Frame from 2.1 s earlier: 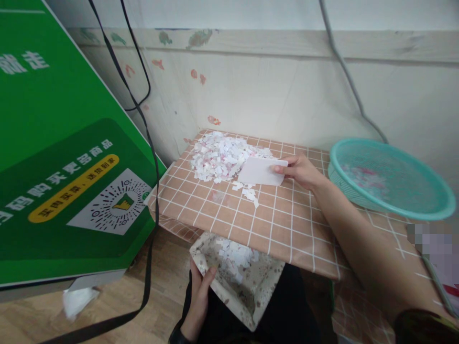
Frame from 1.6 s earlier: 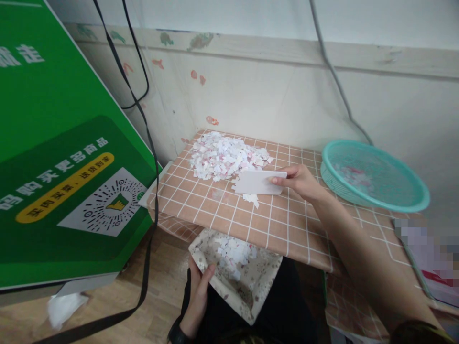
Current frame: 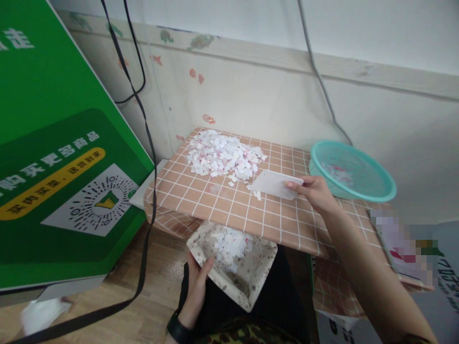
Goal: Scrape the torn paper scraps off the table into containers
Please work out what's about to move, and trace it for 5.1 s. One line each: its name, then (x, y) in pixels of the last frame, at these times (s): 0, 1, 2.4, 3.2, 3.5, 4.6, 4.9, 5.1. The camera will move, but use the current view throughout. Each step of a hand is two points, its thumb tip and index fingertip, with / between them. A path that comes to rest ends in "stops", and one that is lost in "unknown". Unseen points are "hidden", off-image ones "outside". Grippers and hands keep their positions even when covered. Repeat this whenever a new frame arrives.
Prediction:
white plastic scraper card: (276, 184) (271, 189) (267, 185) (283, 201) (280, 218) (260, 204) (258, 218) (274, 180)
left hand: (208, 254)/(195, 239) (209, 255)/(195, 239) (210, 255)/(197, 240) (209, 259)/(193, 247) (210, 261)/(193, 250) (207, 259)/(189, 245) stops
right hand: (286, 187)/(285, 187) (281, 186)/(280, 187) (276, 183)/(275, 184) (293, 201)/(291, 202) (293, 214)/(291, 217) (271, 200)/(271, 205) (271, 213)/(269, 216) (283, 183)/(282, 184)

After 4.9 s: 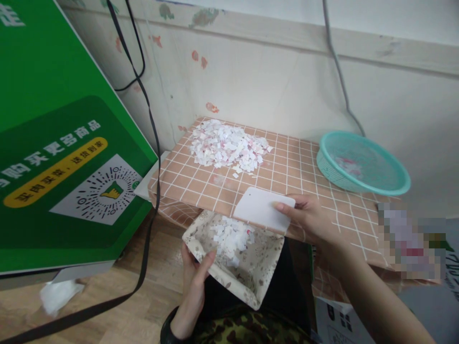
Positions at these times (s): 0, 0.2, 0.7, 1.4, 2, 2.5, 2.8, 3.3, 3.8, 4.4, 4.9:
white plastic scraper card: (264, 209) (281, 171) (278, 170) (264, 168) (259, 165) (245, 178) (242, 182) (242, 186) (259, 178) (261, 180) (260, 173)
right hand: (279, 204)/(276, 208) (292, 174)/(290, 176) (287, 171)/(287, 175) (271, 163)/(272, 168) (264, 161)/(269, 169) (251, 179)/(250, 187) (248, 187)/(246, 190) (250, 196)/(246, 190) (265, 185)/(263, 182) (270, 182)/(265, 180) (268, 177)/(263, 173)

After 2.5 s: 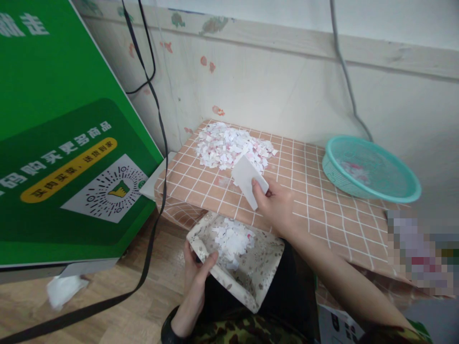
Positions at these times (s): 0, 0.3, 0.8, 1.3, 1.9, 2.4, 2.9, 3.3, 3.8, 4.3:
white plastic scraper card: (250, 181) (246, 185) (247, 189) (264, 181) (266, 183) (265, 176) (272, 178) (279, 204) (270, 209) (289, 183)
right hand: (256, 182)/(254, 189) (253, 190)/(250, 193) (254, 199)/(250, 192) (270, 188)/(268, 185) (275, 185)/(270, 183) (273, 180)/(267, 176) (280, 184)/(275, 181) (287, 206)/(282, 205) (281, 204)/(279, 202) (299, 181)/(298, 178)

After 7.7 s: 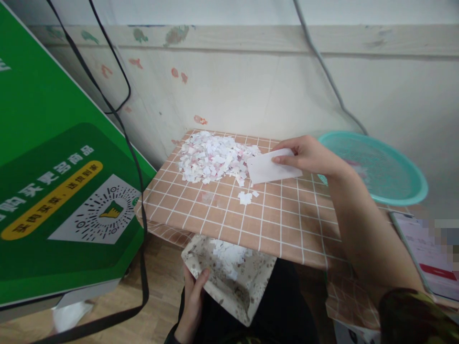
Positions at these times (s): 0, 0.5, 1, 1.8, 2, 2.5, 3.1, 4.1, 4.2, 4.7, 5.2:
white plastic scraper card: (273, 166) (271, 165) (273, 172) (267, 172) (264, 175) (254, 175) (264, 167) (259, 174) stops
right hand: (275, 160)/(269, 158) (272, 158)/(267, 156) (273, 165)/(269, 164) (268, 165)/(263, 165) (268, 166)/(263, 165) (259, 168)/(254, 165) (268, 160)/(263, 157) (263, 169)/(258, 166) (263, 168)/(258, 166) (260, 170)/(254, 168) (264, 168)/(257, 169)

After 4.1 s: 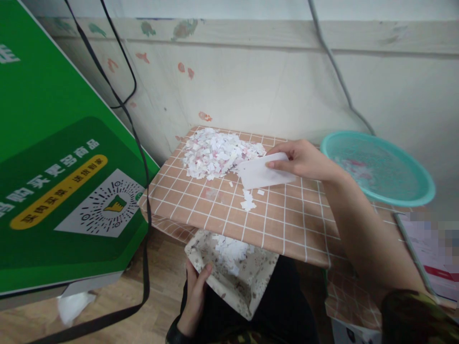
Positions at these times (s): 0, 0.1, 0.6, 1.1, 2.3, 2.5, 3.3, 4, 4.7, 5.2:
white plastic scraper card: (265, 171) (264, 172) (260, 174) (262, 172) (260, 169) (261, 169) (261, 172) (247, 171) (245, 179) (248, 177)
right hand: (269, 166)/(263, 164) (269, 166)/(263, 163) (266, 168)/(259, 165) (271, 165)/(263, 166) (272, 163)/(264, 165) (273, 164)/(266, 166) (271, 166)/(263, 168) (258, 168)/(249, 164) (255, 174)/(244, 171) (258, 172)/(248, 169)

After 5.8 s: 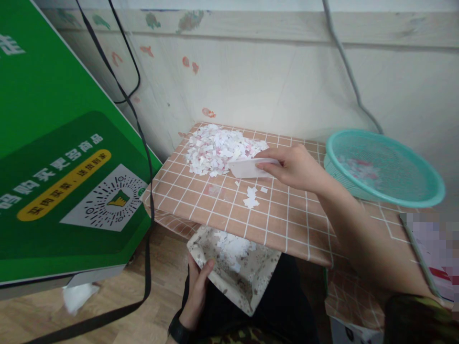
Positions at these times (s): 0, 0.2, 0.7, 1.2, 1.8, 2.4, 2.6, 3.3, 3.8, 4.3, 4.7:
white plastic scraper card: (252, 168) (250, 173) (250, 174) (255, 177) (279, 203) (269, 235) (268, 234) (253, 227) (255, 216) (255, 217) (252, 208)
speckled rectangular container: (235, 267) (234, 267) (235, 266) (235, 265) (233, 267) (229, 276) (228, 275) (222, 279) (223, 276) stops
left hand: (209, 257)/(198, 242) (209, 257)/(197, 242) (209, 257)/(197, 242) (209, 257)/(197, 242) (211, 262)/(196, 246) (203, 271)/(186, 250) (202, 271)/(184, 250) (195, 274)/(178, 251) stops
right hand: (264, 164)/(254, 161) (263, 169)/(252, 166) (262, 170)/(252, 167) (262, 174)/(257, 174) (291, 210)/(283, 201) (287, 245)/(275, 235) (287, 251)/(276, 238) (268, 237)/(258, 226) (274, 234)/(267, 222) (271, 232)/(264, 220) (270, 216)/(260, 208)

